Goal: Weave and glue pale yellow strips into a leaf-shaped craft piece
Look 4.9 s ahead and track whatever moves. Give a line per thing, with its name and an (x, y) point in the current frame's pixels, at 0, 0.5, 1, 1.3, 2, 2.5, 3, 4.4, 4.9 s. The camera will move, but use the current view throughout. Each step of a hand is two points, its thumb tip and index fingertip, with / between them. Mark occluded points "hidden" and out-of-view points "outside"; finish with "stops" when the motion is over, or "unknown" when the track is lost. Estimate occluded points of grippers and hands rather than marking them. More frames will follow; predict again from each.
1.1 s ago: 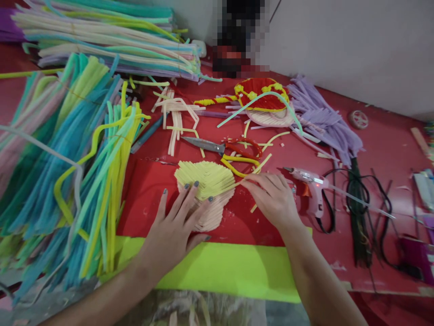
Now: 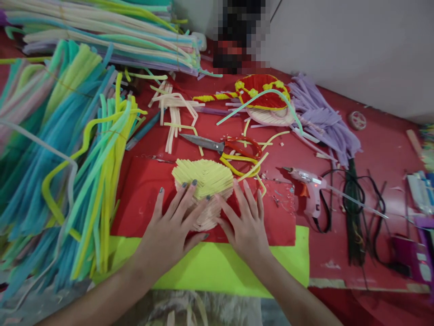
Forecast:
right hand: (219, 216)/(216, 195) (219, 216)/(216, 194) (221, 217)/(219, 195) (218, 223)/(215, 199) (227, 214)/(228, 191) (226, 212)/(227, 188) (225, 213)/(226, 189) (246, 204)/(240, 185) (242, 156)/(238, 147)

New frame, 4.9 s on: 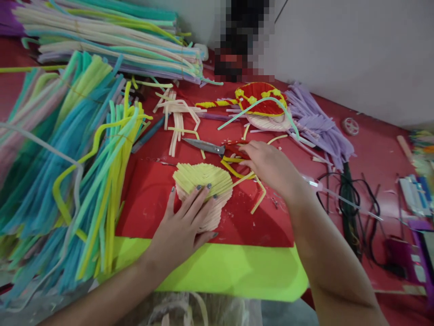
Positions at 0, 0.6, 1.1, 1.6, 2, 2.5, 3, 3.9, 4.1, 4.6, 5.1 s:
woven yellow and cream leaf piece: (203, 195) (203, 195) (203, 195) (203, 195) (203, 195) (203, 195) (203, 195) (202, 197) (203, 197) (203, 196) (217, 169)
scissors with red and yellow handles: (223, 151) (220, 140) stops
left hand: (215, 230)/(214, 200) (215, 229)/(215, 199) (215, 228)/(217, 199) (203, 238)/(203, 206) (200, 234)/(200, 205) (168, 204)/(184, 198) (188, 191)/(189, 192) (189, 188)/(191, 191) (193, 174)/(196, 162) (202, 174)/(198, 170) (195, 180)/(183, 171)
right hand: (242, 159)/(238, 151) (240, 202)/(237, 181) (221, 222)/(221, 195) (214, 227)/(211, 202) (209, 229)/(207, 203) (213, 215)/(204, 192) (211, 216)/(205, 194) (213, 217)/(200, 200) (213, 217)/(200, 199) (223, 214)/(221, 198) (250, 198)/(242, 184)

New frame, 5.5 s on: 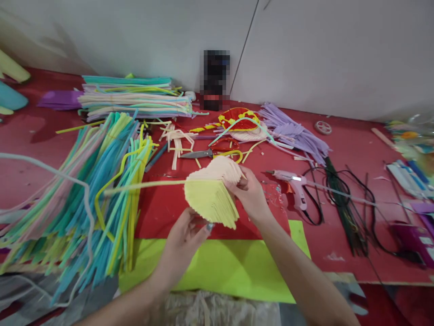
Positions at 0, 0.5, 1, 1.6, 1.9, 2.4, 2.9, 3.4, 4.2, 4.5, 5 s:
pink hot glue gun: (294, 183) (294, 183) (294, 183) (294, 183) (294, 183) (294, 183) (294, 183) (295, 182) (322, 178) (290, 187) (262, 186)
left hand: (212, 222)/(207, 210) (212, 231)/(218, 218) (217, 219)/(216, 198) (218, 219)/(217, 199) (217, 219)/(216, 199) (220, 222)/(222, 202) (224, 221)/(226, 206) (228, 209)/(235, 207) (229, 209)/(235, 204) (222, 212)/(229, 206) (231, 220)/(227, 212)
right hand: (225, 181)/(231, 168) (220, 187)/(220, 167) (231, 208)/(232, 206) (237, 203)/(236, 205) (237, 205)/(236, 207) (246, 200)/(243, 199) (301, 188)/(308, 192) (294, 185)/(298, 193) (323, 189)/(321, 184) (275, 200)/(295, 190) (253, 200)/(269, 187)

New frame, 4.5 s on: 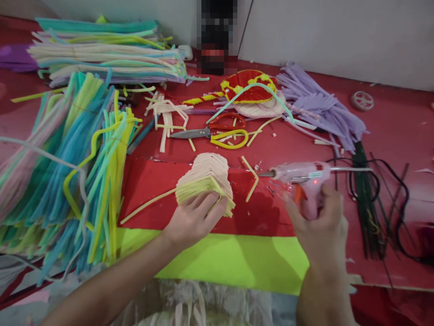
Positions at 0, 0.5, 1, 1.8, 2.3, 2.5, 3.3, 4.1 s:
pink hot glue gun: (307, 179) (268, 176) (269, 173) (269, 173) (261, 176) (271, 174) (276, 174) (253, 178)
left hand: (216, 206)/(224, 200) (225, 215)/(222, 206) (219, 194)/(215, 197) (209, 197)/(210, 202) (210, 191)/(209, 198) (208, 195)/(211, 195) (223, 185)/(226, 184) (218, 180)/(223, 176)
right hand: (283, 196)/(312, 184) (256, 193)/(278, 178) (256, 188)/(278, 176) (257, 189)/(277, 176) (253, 191)/(267, 177) (260, 189)/(279, 175) (264, 190)/(286, 175) (249, 194)/(264, 180)

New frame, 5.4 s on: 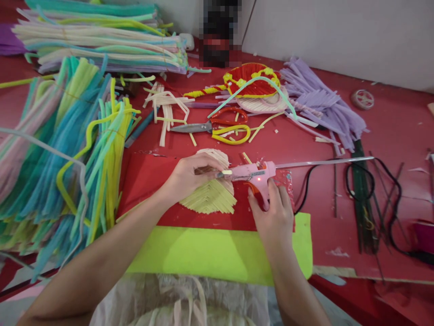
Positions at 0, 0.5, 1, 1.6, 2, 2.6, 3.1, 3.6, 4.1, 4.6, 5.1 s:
pink hot glue gun: (256, 175) (260, 178) (264, 183) (269, 186) (271, 189) (274, 193) (277, 196) (309, 191) (302, 180) stops
left hand: (220, 173)/(223, 172) (221, 174)/(224, 172) (221, 174)/(224, 174) (221, 175)/(226, 175) (220, 175)/(226, 176) (221, 178)/(227, 178) (221, 179)/(227, 181) (224, 181)/(230, 184) (224, 183)/(232, 180) (212, 201)/(214, 176) (212, 210)/(211, 184)
right hand: (253, 192)/(265, 176) (256, 196)/(268, 179) (259, 200)/(272, 184) (264, 204)/(276, 189) (265, 207)/(279, 192) (269, 211)/(282, 196) (272, 214)/(285, 199) (288, 203)/(312, 197) (268, 200)/(274, 185) (237, 201)/(232, 191) (230, 206)/(219, 194)

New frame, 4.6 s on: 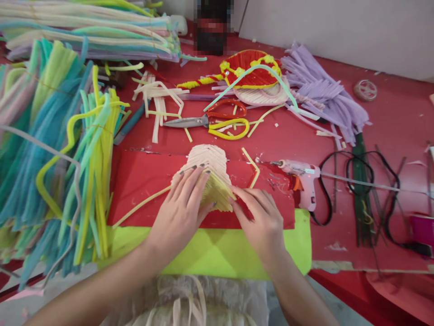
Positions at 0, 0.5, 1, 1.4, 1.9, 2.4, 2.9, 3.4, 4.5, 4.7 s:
left hand: (209, 201)/(211, 174) (210, 210)/(208, 182) (210, 210)/(208, 182) (210, 210)/(209, 181) (210, 209)/(208, 182) (211, 210)/(209, 182) (209, 209)/(208, 182) (215, 212)/(219, 186) (212, 218)/(216, 194) (213, 214)/(218, 191)
right hand: (236, 200)/(231, 190) (229, 205)/(217, 193) (242, 192)/(235, 182) (241, 192)/(238, 190) (239, 198)/(234, 193) (241, 202)/(231, 193) (240, 203)/(231, 194) (239, 206)/(230, 195) (221, 221)/(222, 200) (221, 218)/(220, 199)

